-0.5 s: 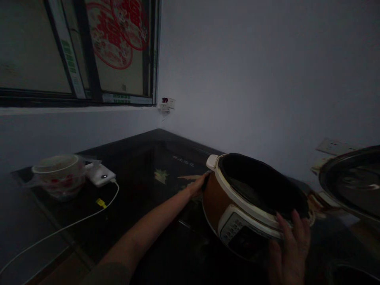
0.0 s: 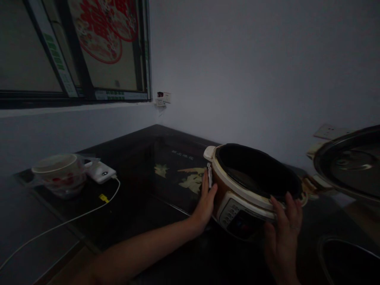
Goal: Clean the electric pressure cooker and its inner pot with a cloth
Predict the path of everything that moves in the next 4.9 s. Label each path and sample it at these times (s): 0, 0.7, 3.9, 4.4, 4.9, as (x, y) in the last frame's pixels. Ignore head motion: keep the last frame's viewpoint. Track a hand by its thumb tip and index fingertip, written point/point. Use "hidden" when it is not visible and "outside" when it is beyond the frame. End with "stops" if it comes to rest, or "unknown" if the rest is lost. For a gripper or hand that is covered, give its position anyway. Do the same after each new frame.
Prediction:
black and grey cloth: hidden (208, 172) hidden (204, 182) (231, 215)
right hand: (266, 219)/(274, 200) (265, 217)/(274, 200) (263, 216)/(274, 201) (262, 215)/(275, 200) (271, 234)/(293, 217)

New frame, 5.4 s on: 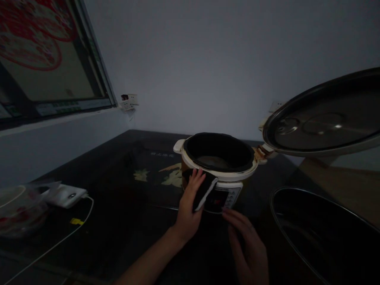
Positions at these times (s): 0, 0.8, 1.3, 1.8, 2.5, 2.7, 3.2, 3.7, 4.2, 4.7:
black and grey cloth: (205, 191) (234, 220) (236, 218) (269, 225) (233, 190) (250, 183) (243, 188) (225, 187) (215, 184) (240, 173)
electric pressure cooker body: (218, 173) (218, 173) (218, 173) (218, 173) (216, 169) (216, 169) (215, 168) (214, 167) (208, 166) (205, 165)
left hand: (203, 197)/(206, 175) (223, 210)/(217, 204) (230, 216)/(228, 205) (205, 189)/(210, 186) (225, 175)/(232, 169) (227, 175)/(232, 169) (228, 176)/(231, 168) (221, 174)/(221, 166) (205, 171)/(207, 162) (204, 170)/(204, 162)
right hand: (231, 229)/(221, 218) (228, 253)/(230, 239) (255, 229)/(238, 213) (259, 223)/(261, 211) (221, 199)/(241, 184) (241, 189)/(256, 177) (230, 197)/(251, 184) (208, 198)/(234, 182) (195, 202)/(211, 179) (239, 180)/(243, 169)

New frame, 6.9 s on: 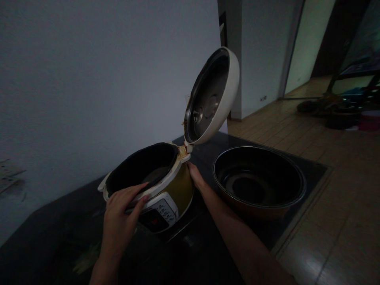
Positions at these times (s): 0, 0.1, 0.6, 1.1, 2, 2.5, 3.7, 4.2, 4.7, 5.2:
black and grey cloth: hidden (189, 169) (181, 179) (191, 173) (191, 183) (174, 202) hidden (175, 191) (180, 188) (182, 182)
electric pressure cooker body: (148, 188) (148, 189) (147, 191) (148, 190) (147, 191) (148, 190) (157, 190) stops
white and brown hinged cooker lid: (211, 97) (211, 97) (211, 97) (211, 97) (211, 97) (211, 97) (220, 89) (201, 109) (166, 110) (148, 123)
left hand: (148, 196)/(147, 185) (149, 196)/(147, 185) (149, 196)/(148, 184) (147, 195)/(147, 184) (148, 195)/(148, 185) (148, 195)/(148, 185) (257, 65)/(244, 13) (221, 72)/(207, 40) (157, 68)/(132, 51) (121, 94)/(91, 82)
right hand: (183, 160)/(182, 159) (185, 162)/(184, 161) (181, 188)/(183, 173) (190, 175)/(189, 170) (188, 189)/(192, 178) (170, 217)/(177, 194) unknown

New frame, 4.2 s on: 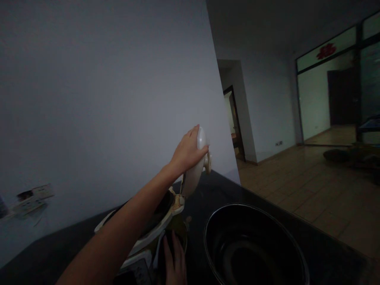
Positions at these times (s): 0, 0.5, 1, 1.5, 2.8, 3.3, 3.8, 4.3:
black and grey cloth: (162, 250) (166, 247) (170, 240) (172, 233) (176, 177) (170, 182) (151, 200) (155, 201)
white and brown hinged cooker lid: (196, 165) (169, 162) (153, 171) (146, 180) (144, 186) stops
left hand: (206, 146)/(198, 126) (163, 143)/(152, 129) (136, 159)/(123, 147) (124, 172)/(109, 160) (119, 177)/(104, 170) (118, 179)/(106, 170) (118, 179)/(106, 170) (118, 179)/(109, 170)
right hand: (171, 273)/(165, 237) (172, 271)/(166, 235) (172, 264)/(168, 226) (175, 241)/(171, 221) (173, 176)/(173, 174) (168, 187)/(168, 177) (146, 221)/(144, 192) (158, 217)/(145, 204)

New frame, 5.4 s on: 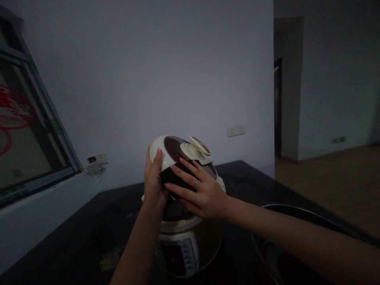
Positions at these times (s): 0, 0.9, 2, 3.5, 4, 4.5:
black and grey cloth: (176, 177) (177, 180) (160, 159) (148, 148) (160, 134) (168, 135)
left hand: (162, 148)/(155, 143) (156, 148)/(160, 141) (156, 162)/(155, 145) (174, 166)/(157, 146) stops
right hand: (182, 198)/(166, 186) (181, 197)/(165, 182) (167, 165)/(156, 158) (144, 149)/(141, 154) (148, 136)/(151, 136) (149, 132)/(157, 135)

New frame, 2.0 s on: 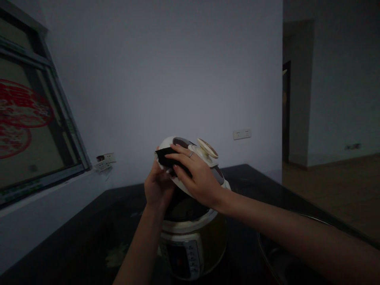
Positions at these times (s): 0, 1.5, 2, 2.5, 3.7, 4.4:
black and grey cloth: (169, 159) (158, 148) (169, 136) (176, 137) (198, 142) (212, 156)
left hand: (165, 162)/(164, 146) (183, 167)/(165, 147) (183, 169)/(161, 146) (183, 170)/(161, 146) (179, 167)/(161, 147) (176, 170)/(164, 151)
right hand: (176, 166)/(166, 158) (154, 149)/(151, 154) (157, 137)/(159, 137) (158, 133)/(165, 136) (197, 144)/(195, 146) (213, 158)/(207, 155)

